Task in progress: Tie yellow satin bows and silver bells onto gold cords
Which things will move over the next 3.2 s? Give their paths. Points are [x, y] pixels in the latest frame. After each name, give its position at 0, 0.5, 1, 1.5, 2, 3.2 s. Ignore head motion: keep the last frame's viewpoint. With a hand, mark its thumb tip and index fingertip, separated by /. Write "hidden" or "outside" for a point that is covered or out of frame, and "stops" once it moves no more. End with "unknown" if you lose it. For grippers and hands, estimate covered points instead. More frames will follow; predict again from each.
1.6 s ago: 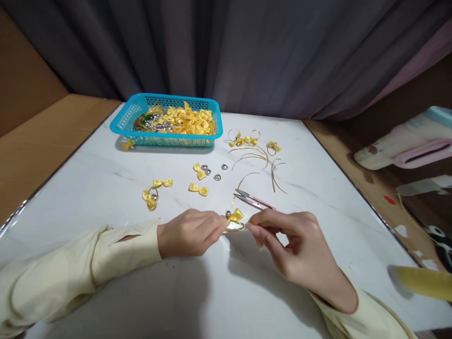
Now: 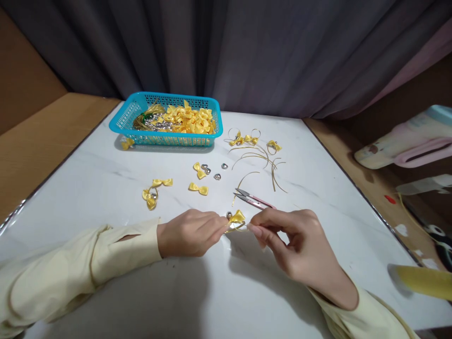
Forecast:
right hand: [255, 225]/[252, 239] [248, 225]/[251, 239] [242, 229]/[249, 236] [238, 233]/[245, 238] [260, 228]/[241, 238] [261, 235]/[242, 235]

